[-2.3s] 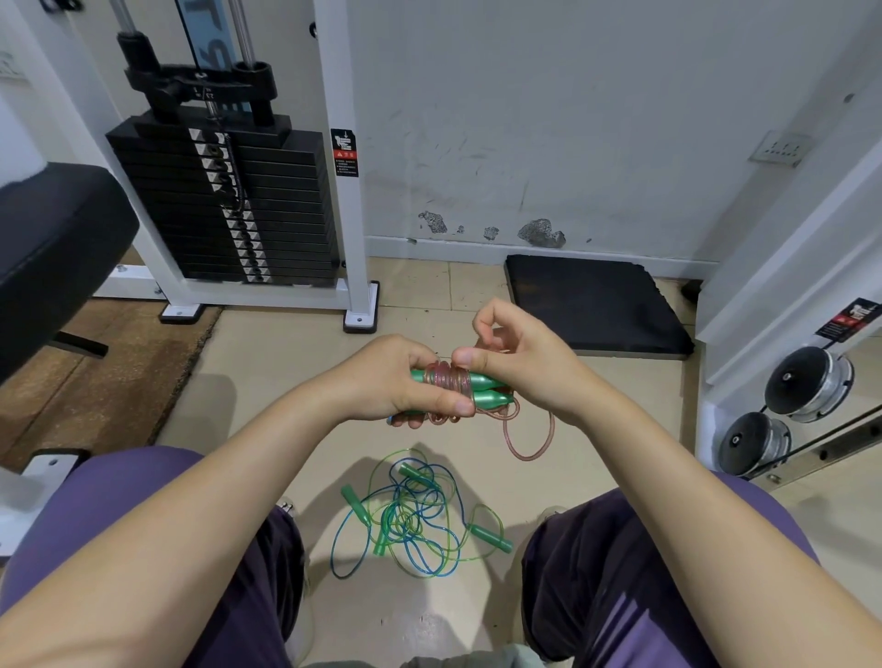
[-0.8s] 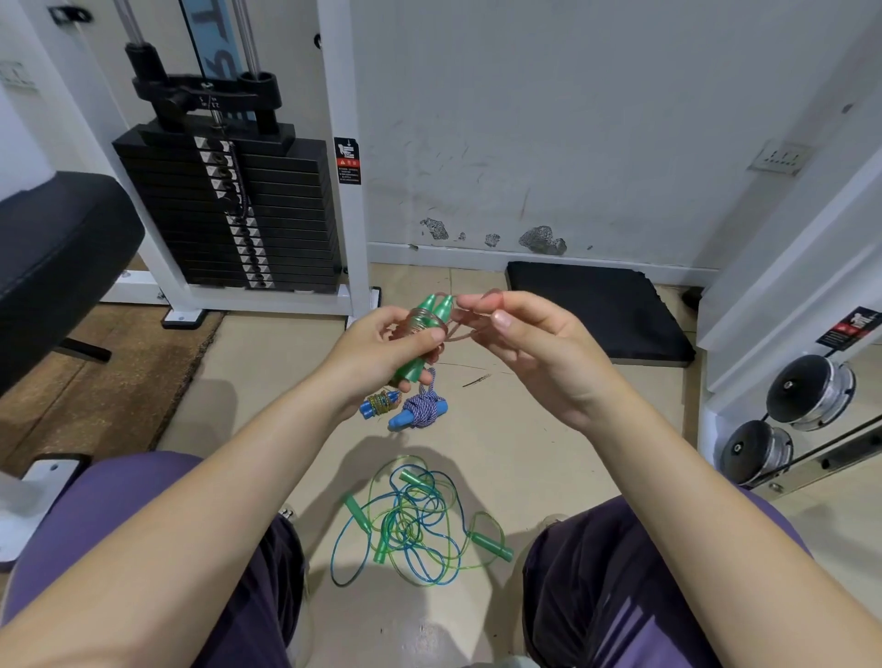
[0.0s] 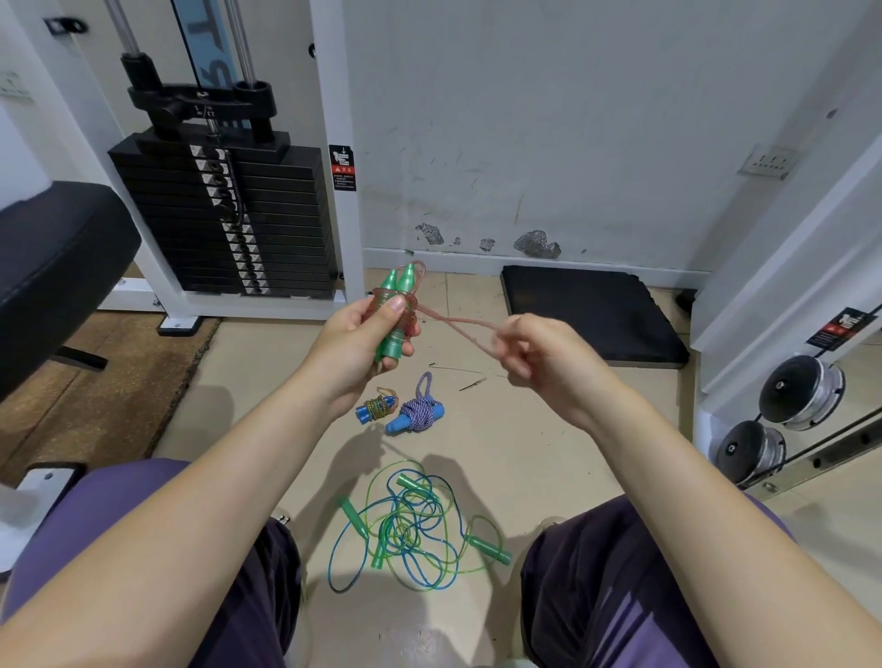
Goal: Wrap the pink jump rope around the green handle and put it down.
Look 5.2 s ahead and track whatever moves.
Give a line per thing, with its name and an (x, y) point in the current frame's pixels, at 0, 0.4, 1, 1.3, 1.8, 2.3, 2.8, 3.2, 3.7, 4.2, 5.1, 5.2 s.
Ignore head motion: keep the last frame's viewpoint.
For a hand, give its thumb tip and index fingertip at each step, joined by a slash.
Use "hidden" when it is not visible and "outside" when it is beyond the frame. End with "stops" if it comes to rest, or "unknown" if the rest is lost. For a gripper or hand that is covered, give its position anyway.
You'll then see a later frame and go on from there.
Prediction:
pink jump rope with green handles: (395, 310) (379, 296) (445, 386) (463, 411) (448, 412) (438, 425) (444, 424) (450, 426) (450, 427) (449, 427) stops
left hand: (403, 301)/(413, 309) (371, 280)/(390, 291) (459, 408)/(446, 388) (474, 441)/(466, 411) (469, 387)/(454, 400) (465, 401)/(459, 422) (467, 402)/(451, 423) (477, 402)/(464, 423) (479, 401)/(468, 420) (474, 406)/(469, 418) (473, 399)/(464, 416) (475, 393)/(463, 415)
right hand: (499, 337)/(500, 361) (483, 334)/(495, 363) (474, 335)/(454, 326) (463, 347)/(456, 337) (476, 329)/(497, 338) (440, 383)/(443, 348) (445, 360)/(439, 345) (444, 343)/(436, 334) (436, 371)/(457, 341) (435, 381)/(437, 354) (433, 364)/(439, 327) (441, 354)/(446, 327)

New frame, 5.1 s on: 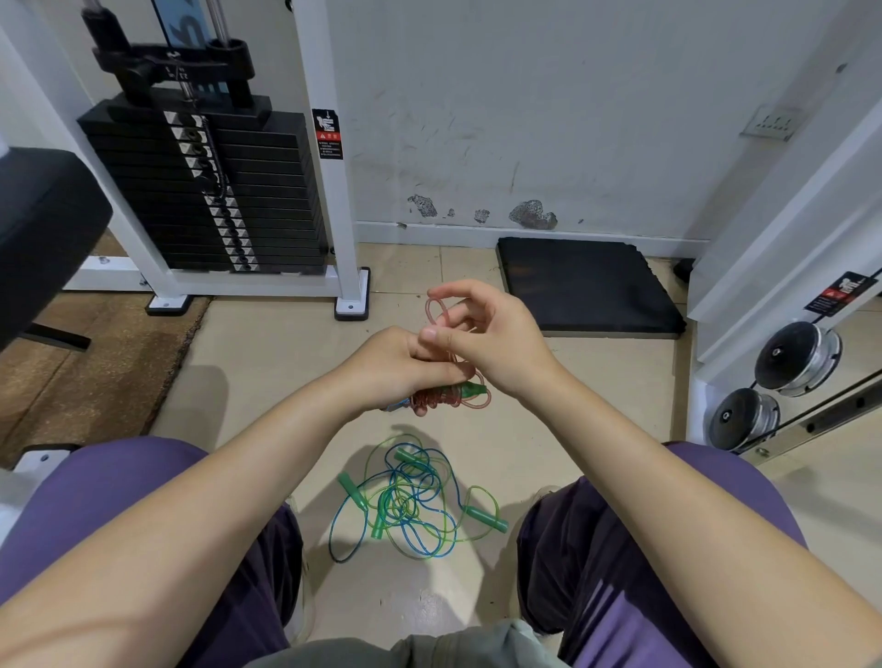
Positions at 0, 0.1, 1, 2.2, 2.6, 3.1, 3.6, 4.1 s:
pink jump rope with green handles: (444, 395) (443, 392) (429, 317) (441, 329) (441, 345) (445, 348) (435, 391) (449, 396)
left hand: (466, 370)/(457, 388) (468, 364)/(456, 387) (426, 294)/(432, 301) (457, 335)/(457, 333) (463, 362)/(456, 347) (457, 354)/(451, 352) (455, 372)/(440, 386) (481, 371)/(476, 390)
right hand: (424, 335)/(430, 297) (432, 324)/(437, 297) (463, 295)/(456, 285) (456, 325)/(456, 334) (461, 339)/(473, 339) (498, 293)/(494, 299) (469, 353)/(477, 354) (469, 285)/(479, 294)

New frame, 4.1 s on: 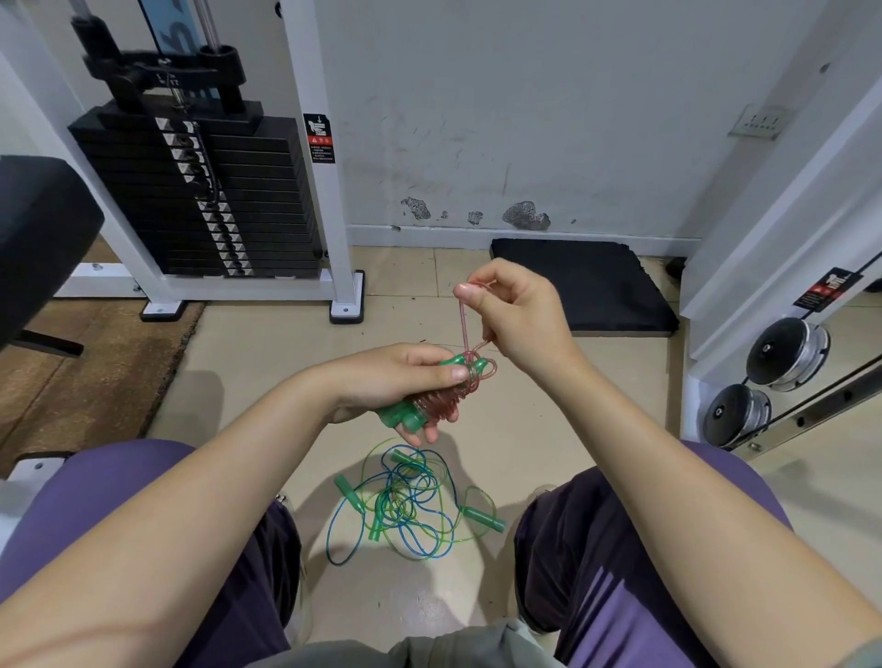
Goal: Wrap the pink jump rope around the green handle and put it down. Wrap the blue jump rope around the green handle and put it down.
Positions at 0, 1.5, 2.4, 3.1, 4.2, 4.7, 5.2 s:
pink jump rope with green handles: (441, 395) (405, 381) (407, 431) stops
blue jump rope with green handles: (407, 501) (407, 501) (406, 506) (417, 404) (397, 392) (395, 415) (397, 427)
green jump rope with green handles: (404, 504) (404, 504) (390, 510) (389, 443) (366, 434) (404, 447) (392, 478)
left hand: (471, 371)/(467, 389) (403, 377)/(393, 375) (404, 468)/(390, 465) (419, 372)/(415, 379) (388, 306)/(380, 331) (408, 338)/(416, 320) (386, 318)/(413, 297)
right hand: (459, 286)/(469, 295) (452, 355)/(457, 364) (405, 467)/(420, 466) (430, 376)/(433, 373) (491, 380)/(487, 378) (430, 363)/(429, 340) (428, 355)/(435, 338)

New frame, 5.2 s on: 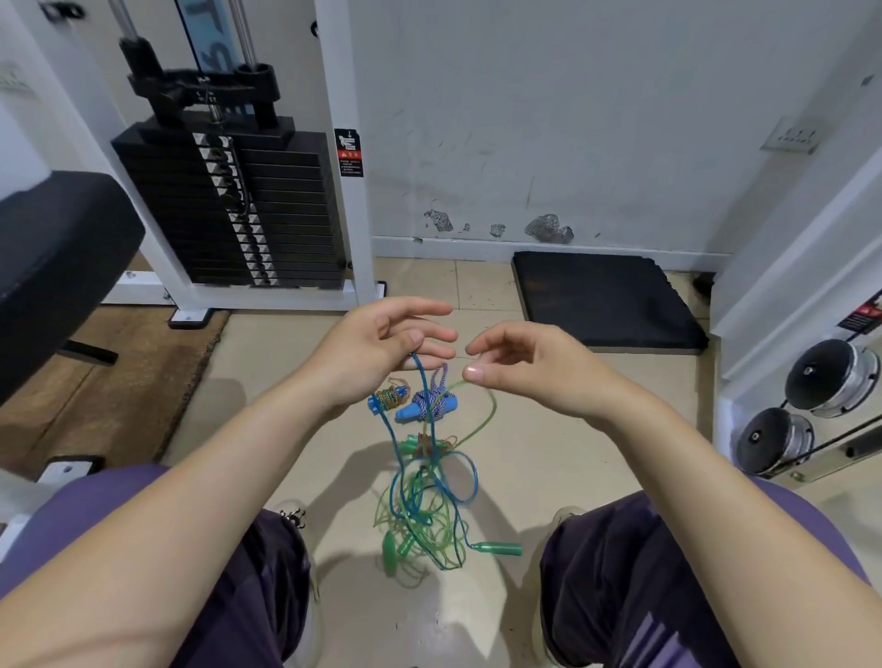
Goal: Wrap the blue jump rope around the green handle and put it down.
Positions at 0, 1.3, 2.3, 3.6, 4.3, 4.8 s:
blue jump rope with green handles: (429, 448) (448, 432) (454, 432) (423, 422) (465, 399) (477, 451)
green jump rope with green handles: (425, 503) (408, 533) (397, 514) (394, 505) (391, 483) (407, 512)
left hand: (419, 335)/(447, 314) (458, 378)/(451, 380) (448, 367)/(454, 374) (450, 376)/(448, 365) (446, 376)/(440, 405) (467, 400)/(442, 419)
right hand: (463, 375)/(469, 357) (480, 467)/(486, 452) (456, 398)/(458, 384) (433, 405)/(438, 367) (499, 329)/(484, 340) (462, 380)/(480, 400)

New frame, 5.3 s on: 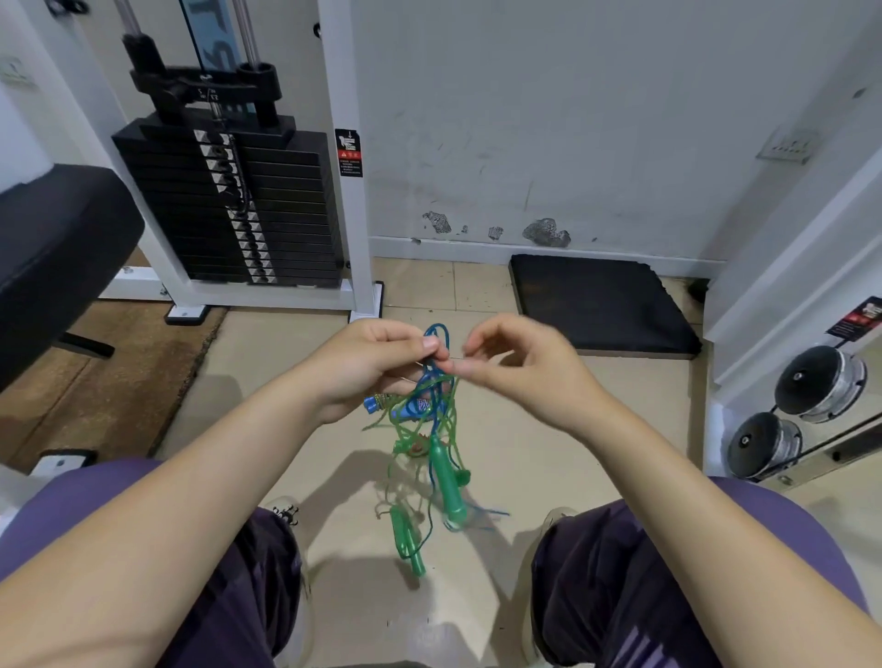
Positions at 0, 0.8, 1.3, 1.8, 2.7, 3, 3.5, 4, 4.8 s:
blue jump rope with green handles: (433, 393) (429, 370) (429, 381) (437, 365) (439, 357) (432, 352) (441, 352) (441, 353) (433, 346)
green jump rope with green handles: (420, 461) (427, 463) (420, 467) (436, 444) (448, 446) (439, 449) (440, 438) (447, 439) (431, 423)
left hand: (436, 342)/(444, 358) (425, 314)/(437, 326) (430, 351)/(428, 342) (438, 344)/(434, 324) (442, 353)/(444, 306) (451, 357)/(443, 325) (438, 339)/(430, 333) (433, 341)/(426, 335) (404, 315)/(402, 323)
right hand: (452, 371)/(471, 357) (436, 390)/(449, 377) (459, 371)/(458, 381) (456, 357)/(459, 358) (455, 345)/(478, 341) (437, 375)/(476, 357) (462, 350)/(454, 336) (483, 333)/(475, 334) (470, 342)/(477, 354)

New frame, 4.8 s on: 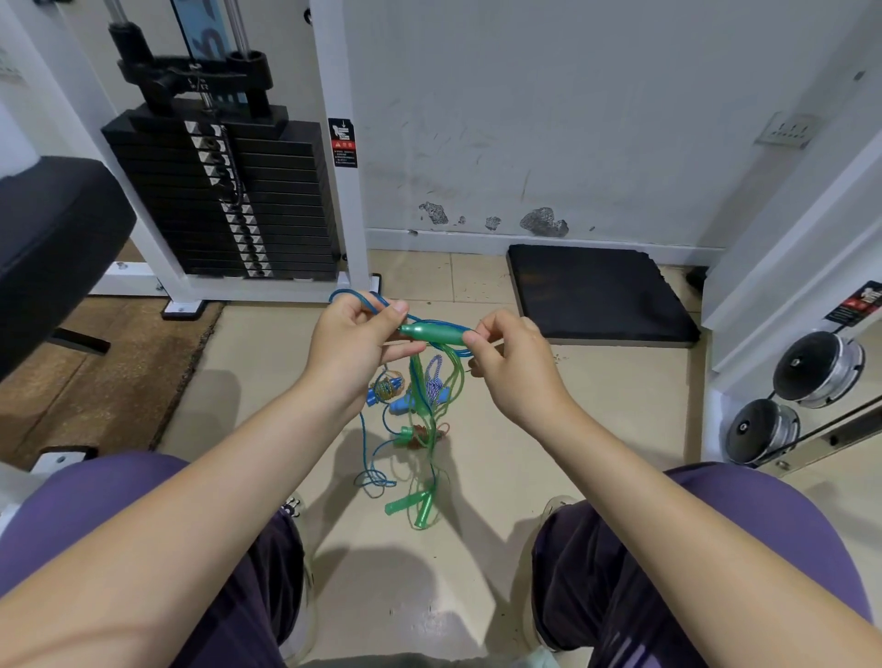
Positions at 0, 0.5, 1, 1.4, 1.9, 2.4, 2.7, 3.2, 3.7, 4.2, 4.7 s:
blue jump rope with green handles: (430, 336) (438, 342) (431, 359) (437, 399) (423, 386) (422, 401) (427, 420) (433, 422) (435, 356) (394, 466) (464, 414)
green jump rope with green handles: (430, 413) (450, 428) (445, 440) (459, 448) (433, 511) (439, 471) (417, 483) (430, 485) (405, 480) (390, 494) (378, 469)
left hand: (401, 305)/(399, 314) (427, 320)/(416, 322) (421, 314)/(415, 341) (463, 388)/(443, 349) (405, 293)/(397, 313) (399, 307)/(367, 330) (450, 348)/(458, 360) (461, 350)/(434, 341) (412, 369)/(405, 392) (421, 406)/(422, 393) (448, 392)/(441, 407)
right hand: (467, 332)/(475, 344) (479, 326)/(481, 333) (459, 347)/(459, 361) (467, 336)/(463, 348) (464, 370)/(502, 382) (484, 348)/(499, 362) (431, 390)/(443, 356) (439, 373)/(446, 371) (527, 308)/(531, 305) (451, 387)/(456, 393) (460, 343)/(457, 358)

